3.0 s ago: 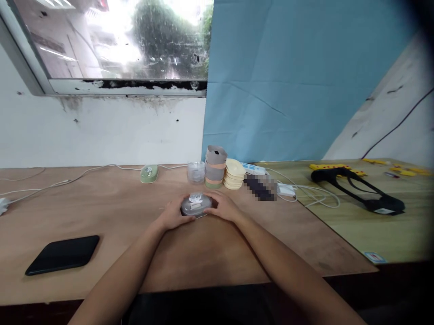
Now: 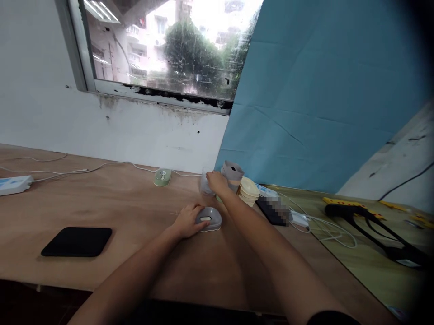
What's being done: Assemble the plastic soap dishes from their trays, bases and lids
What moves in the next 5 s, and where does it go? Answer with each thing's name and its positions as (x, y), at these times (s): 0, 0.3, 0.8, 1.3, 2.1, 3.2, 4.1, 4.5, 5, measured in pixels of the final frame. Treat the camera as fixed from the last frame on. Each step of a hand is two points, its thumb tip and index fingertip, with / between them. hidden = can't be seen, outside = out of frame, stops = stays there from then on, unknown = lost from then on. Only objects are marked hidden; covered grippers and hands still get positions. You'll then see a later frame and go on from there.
gray slotted soap dish shell: (208, 218) (209, 218) (203, 209) (205, 204) (194, 200) (195, 200) (195, 201) (194, 200) (193, 196)
cream plastic soap tray: hidden hidden hidden (208, 209) (275, 184) (254, 183) stops
left hand: (210, 224)/(207, 209) (210, 234)/(205, 208) (205, 216)/(197, 201) (200, 204)/(200, 205) (187, 195)/(194, 199) (187, 195)/(193, 198) (187, 195)/(194, 198) (186, 194)/(194, 200) (184, 193)/(194, 195)
right hand: (208, 176)/(207, 177) (208, 177)/(207, 173) (211, 216)/(214, 197) (220, 206)/(218, 205) (272, 197)/(285, 195) (255, 192)/(257, 190) (254, 192)/(257, 186) (258, 192)/(266, 185) (213, 217)/(212, 204)

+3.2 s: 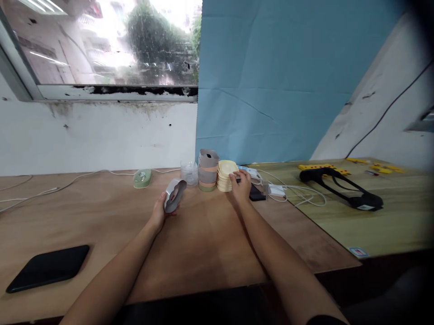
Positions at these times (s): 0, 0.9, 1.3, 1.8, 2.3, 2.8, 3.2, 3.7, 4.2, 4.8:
gray slotted soap dish shell: (174, 196) (175, 196) (174, 196) (172, 192) (182, 195) (185, 196) (199, 198) (209, 195) (207, 195) (190, 202)
left hand: (165, 193)/(174, 193) (165, 192)/(174, 194) (163, 192)/(175, 195) (161, 191)/(173, 191) (171, 196)/(182, 199) (177, 199)/(181, 200) (181, 204)/(181, 198) (184, 208)/(184, 204) stops
right hand: (231, 175)/(233, 173) (231, 175)/(233, 169) (234, 175)/(240, 167) (193, 208)/(190, 196) (189, 212)/(184, 211) (188, 215)/(189, 214) (191, 208)/(195, 208) (196, 201)/(199, 201) (194, 203)/(194, 201) (189, 215)/(192, 209)

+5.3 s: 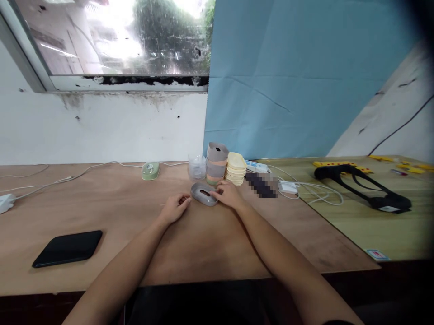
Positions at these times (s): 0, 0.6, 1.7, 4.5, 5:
gray slotted soap dish shell: (204, 194) (207, 190) (211, 187) (212, 191) (212, 191)
green slotted soap dish shell: (151, 171) (151, 171) (154, 170) (177, 197) (176, 196)
clear plastic lid: (151, 168) (151, 168) (154, 168) (191, 150) (193, 161)
left hand: (190, 200)/(191, 198) (174, 187)/(173, 184) (160, 177)/(150, 169) (182, 196)/(177, 188) (184, 198)/(178, 190)
right hand: (210, 193)/(217, 194) (205, 198)/(206, 197) (206, 195)/(206, 196) (197, 154)/(195, 154) (206, 161)/(202, 162)

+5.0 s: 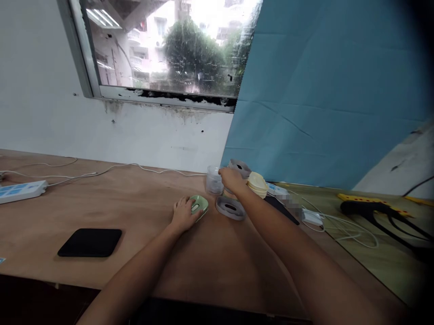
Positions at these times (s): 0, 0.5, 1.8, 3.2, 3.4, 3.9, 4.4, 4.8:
green slotted soap dish shell: (198, 207) (199, 206) (212, 209) stops
cream plastic soap tray: hidden hidden (220, 209) (242, 202) (262, 197) (274, 172) (257, 176) (258, 178)
left hand: (201, 211)/(196, 201) (203, 215)/(194, 199) (214, 226)/(204, 198) (210, 222)/(204, 197) (209, 222)/(205, 200) (210, 222)/(207, 204) stops

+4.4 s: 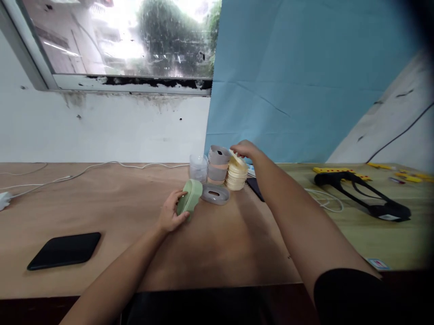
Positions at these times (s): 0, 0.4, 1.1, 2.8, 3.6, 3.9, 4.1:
gray slotted soap dish shell: (216, 194) (216, 194) (216, 194) (216, 194) (206, 205) stops
green slotted soap dish shell: (189, 198) (191, 198) (190, 198) (213, 191) (207, 194) stops
left hand: (189, 212)/(187, 193) (190, 213)/(189, 194) (190, 212)/(188, 194) (194, 216)/(189, 203) stops
right hand: (232, 150)/(235, 154) (237, 157)/(239, 159) (242, 153)/(240, 159) (212, 197)/(206, 195) (207, 204)/(203, 199) (210, 204)/(213, 186) (211, 207)/(217, 183)

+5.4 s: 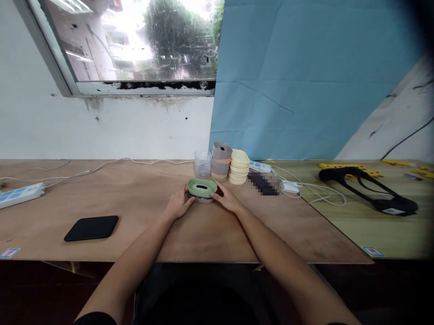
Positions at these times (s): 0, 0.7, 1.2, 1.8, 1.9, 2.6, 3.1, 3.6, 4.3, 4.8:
gray slotted soap dish shell: (203, 198) (202, 199) (203, 199) (209, 191) stops
green slotted soap dish shell: (202, 188) (202, 190) (203, 189) (211, 182) stops
cream plastic soap tray: (240, 156) (240, 156) (240, 156) (240, 156) (240, 156) (240, 156) (240, 157) (241, 154) (192, 189) (195, 199)
left hand: (194, 198)/(187, 183) (193, 198)/(189, 186) (192, 197)/(190, 185) (192, 199)/(190, 189) (193, 200)/(191, 191) (183, 195)/(178, 191) (184, 197)/(178, 192) (184, 197)/(179, 193) (185, 191)/(180, 178) (186, 194)/(188, 190)
right hand: (212, 194)/(214, 179) (210, 199)/(213, 180) (210, 201)/(211, 181) (218, 189)/(224, 176) (218, 189)/(224, 175) (252, 179)/(258, 174) (239, 167)/(244, 160) (244, 160)/(244, 159) (210, 190)/(206, 188) (208, 189)/(204, 186)

